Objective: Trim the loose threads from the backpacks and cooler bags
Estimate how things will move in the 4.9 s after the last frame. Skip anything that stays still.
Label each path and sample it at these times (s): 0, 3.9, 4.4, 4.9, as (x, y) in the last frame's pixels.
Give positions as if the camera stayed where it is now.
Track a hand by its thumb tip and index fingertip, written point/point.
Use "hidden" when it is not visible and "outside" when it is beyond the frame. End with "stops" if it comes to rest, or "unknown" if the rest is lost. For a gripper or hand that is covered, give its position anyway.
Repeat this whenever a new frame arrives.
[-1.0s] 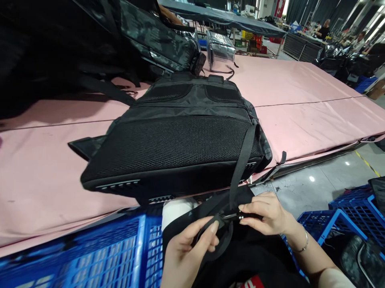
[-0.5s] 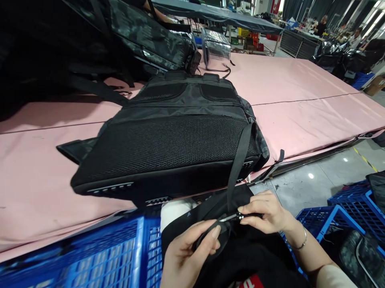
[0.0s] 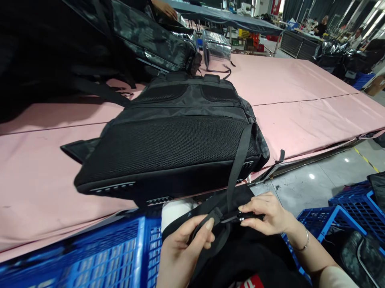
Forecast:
black and camouflage backpack: (176, 138) (64, 223) stops
thread snips with red ribbon: (236, 217) hidden (126, 127) (117, 118)

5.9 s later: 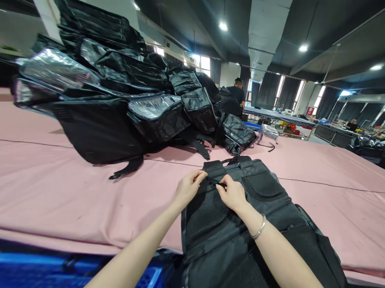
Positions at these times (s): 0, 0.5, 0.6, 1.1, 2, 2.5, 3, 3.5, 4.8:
black and camouflage backpack: (253, 234) (250, 229) (250, 230) (249, 223) (251, 211) (248, 209) (249, 212) (253, 214) (260, 222)
thread snips with red ribbon: (217, 183) (218, 184) (219, 185) (268, 170) (270, 172) (259, 167) (259, 171) (259, 170) (285, 184)
left hand: (205, 174)/(205, 177) (208, 177)/(208, 180) (207, 175)/(207, 178) (237, 170)/(233, 180) (255, 164)/(253, 167) (251, 163)/(251, 165) (252, 164)/(252, 166) (246, 158)/(244, 159) (264, 193)/(264, 198)
right hand: (218, 186)/(220, 184) (217, 186)/(219, 184) (218, 185)/(219, 185) (266, 166)/(267, 169) (269, 172)/(270, 173) (259, 170)/(261, 169) (258, 170)/(260, 170) (260, 170)/(261, 171) (284, 185)/(285, 187)

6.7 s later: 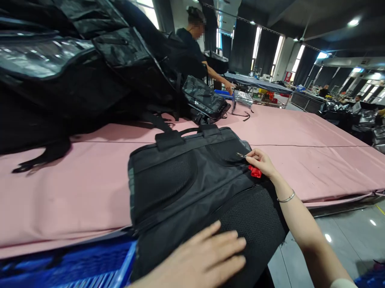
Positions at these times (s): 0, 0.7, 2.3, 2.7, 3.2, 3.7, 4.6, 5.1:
black and camouflage backpack: (206, 204) (203, 199) (235, 190) (241, 187) (224, 182) (202, 171) stops
thread snips with red ribbon: (245, 158) (281, 155) (311, 168) (330, 205) (323, 199) (234, 169) (226, 178) (228, 179)
left hand: outside/(247, 272) (237, 193)/(246, 187) (214, 255)/(221, 236) (163, 217)/(166, 209) (127, 177)/(129, 201) (97, 189)/(115, 192) (161, 151)/(162, 161) (188, 144)/(194, 142)
right hand: (247, 159)/(249, 160) (284, 155)/(278, 161) (305, 169)/(302, 169) (319, 203)/(317, 205) (327, 202)/(319, 192) (234, 174)/(233, 171) (226, 181)/(227, 179) (228, 183)/(229, 180)

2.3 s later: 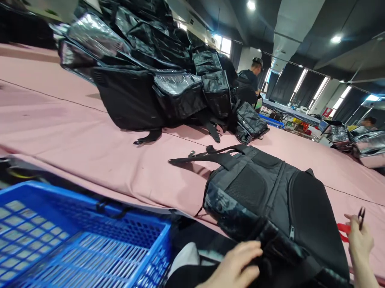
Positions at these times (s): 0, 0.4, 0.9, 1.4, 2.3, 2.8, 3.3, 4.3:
black and camouflage backpack: (277, 210) (276, 209) (277, 198) (261, 182) (261, 182) (261, 182) (261, 182) (266, 185)
thread snips with red ribbon: (361, 219) outside outside (288, 189) (281, 195) (282, 197) (282, 197) (263, 173)
left hand: (252, 267)/(258, 251) (210, 210)/(211, 204) (223, 170)/(216, 187) (222, 174)/(218, 178) (255, 161)/(247, 167) (264, 159)/(260, 158) (251, 167)/(248, 173) (256, 165)/(252, 166)
right hand: (352, 218)/(347, 217) (373, 268)/(368, 272) outside/(381, 249) (290, 194)/(287, 191) (282, 198)/(280, 196) (284, 200)/(282, 198) (283, 199)/(281, 197) (262, 178)/(266, 178)

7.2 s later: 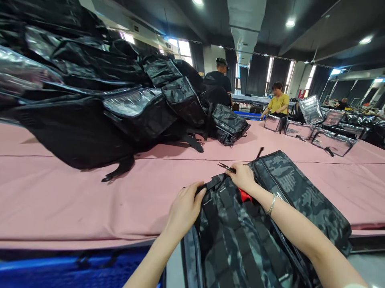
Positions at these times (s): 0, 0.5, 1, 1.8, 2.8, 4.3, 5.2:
black and camouflage backpack: (262, 228) (262, 223) (252, 222) (251, 225) (253, 225) (253, 225) (256, 224)
thread snips with red ribbon: (229, 169) (231, 168) (219, 190) (213, 191) (213, 194) (213, 193) (226, 190)
left hand: (203, 191)/(204, 188) (200, 198)/(200, 200) (200, 196)/(197, 201) (194, 198)/(189, 206) (197, 199)/(192, 207) (199, 201)/(202, 199) (216, 191)/(216, 197)
right hand: (226, 171)/(230, 173) (229, 171)/(231, 171) (212, 194)/(212, 195) (216, 192)/(213, 189) (217, 193)/(215, 194) (215, 194)/(213, 191) (228, 193)/(230, 189)

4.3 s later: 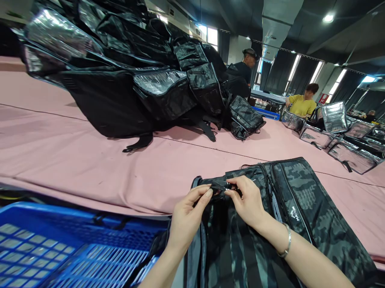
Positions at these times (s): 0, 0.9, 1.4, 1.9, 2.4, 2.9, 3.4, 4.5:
thread snips with red ribbon: (226, 187) (239, 187) (237, 187) (245, 175) (239, 184) (237, 184) (238, 184) (246, 171)
left hand: (212, 193)/(214, 191) (229, 186)/(226, 191) (228, 188)/(228, 191) (228, 184)/(227, 185) (229, 180)/(227, 182) stops
right hand: (228, 189)/(226, 186) (240, 190)/(242, 186) (238, 191)/(240, 188) (243, 178)/(243, 177) (239, 188)/(241, 185) (238, 189)/(240, 185) (238, 189)/(239, 185) (246, 175)/(246, 173)

